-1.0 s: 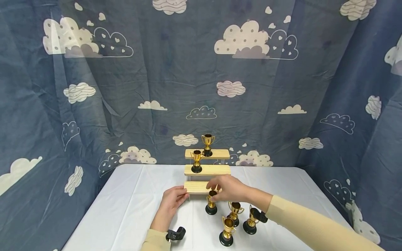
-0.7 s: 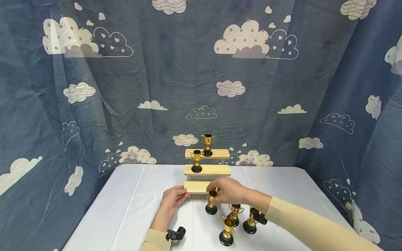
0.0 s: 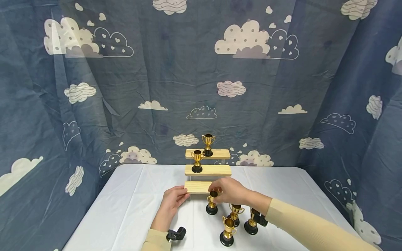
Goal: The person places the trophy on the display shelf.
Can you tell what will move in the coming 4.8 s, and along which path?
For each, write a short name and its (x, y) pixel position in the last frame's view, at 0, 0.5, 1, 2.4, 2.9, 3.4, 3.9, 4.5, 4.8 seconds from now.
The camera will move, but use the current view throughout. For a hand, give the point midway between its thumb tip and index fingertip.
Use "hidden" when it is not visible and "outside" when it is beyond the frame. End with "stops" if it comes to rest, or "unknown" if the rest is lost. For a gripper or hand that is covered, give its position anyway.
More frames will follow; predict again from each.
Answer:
small gold trophy with black base: (212, 204) (213, 203) (213, 200) (216, 184) (217, 178) (216, 172) (217, 167) (217, 164) (217, 162)
right hand: (217, 196) (218, 196) (219, 192) (222, 176) (222, 170) (221, 164) (222, 159) (222, 156) (221, 155)

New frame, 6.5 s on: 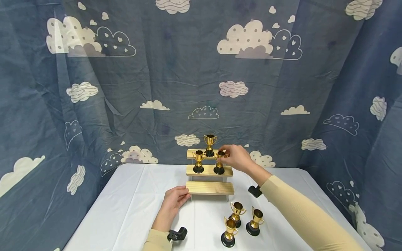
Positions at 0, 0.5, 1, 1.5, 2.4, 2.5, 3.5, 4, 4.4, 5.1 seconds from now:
right hand: (223, 155) (227, 154) (233, 157) (238, 162) (251, 181) (252, 184) (258, 208) (257, 213) stops

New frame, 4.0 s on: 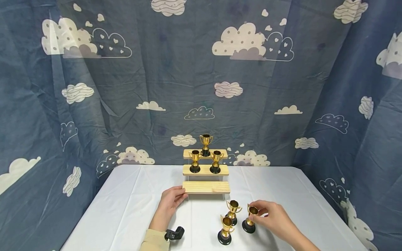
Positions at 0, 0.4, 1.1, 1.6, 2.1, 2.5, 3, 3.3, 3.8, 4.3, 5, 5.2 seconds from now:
small gold trophy with black base: (251, 220) (251, 220) (251, 220) (251, 220) (252, 219) (253, 217) (254, 214) (253, 211) (253, 202) (250, 195) (245, 186) (243, 184)
right hand: (253, 211) (252, 211) (254, 211) (254, 210) (255, 209) (256, 207) (258, 203) (258, 201) (258, 192) (256, 185) (250, 177) (248, 175)

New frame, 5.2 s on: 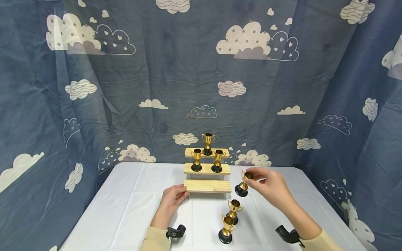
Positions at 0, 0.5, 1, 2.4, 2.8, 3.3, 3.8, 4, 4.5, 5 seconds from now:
small gold trophy with black base: (245, 184) (238, 183) (231, 183) (211, 177) (205, 173) (201, 169) (197, 173) (196, 175) (194, 178) (192, 178)
right hand: (250, 175) (243, 173) (236, 174) (214, 168) (209, 164) (206, 160) (201, 164) (200, 166) (198, 168) (196, 169)

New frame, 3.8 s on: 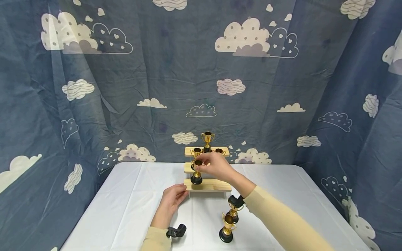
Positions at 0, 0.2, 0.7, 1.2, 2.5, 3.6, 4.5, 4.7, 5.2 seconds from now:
right hand: (201, 164) (200, 165) (197, 168) (196, 168) (196, 168) (199, 164) (208, 165) (210, 166) (216, 172)

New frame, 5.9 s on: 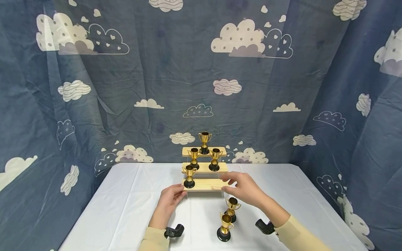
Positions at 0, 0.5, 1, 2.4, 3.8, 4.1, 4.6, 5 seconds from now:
right hand: (226, 183) (231, 191) (232, 199) (234, 201) (235, 201) (235, 199) (235, 196) (234, 194)

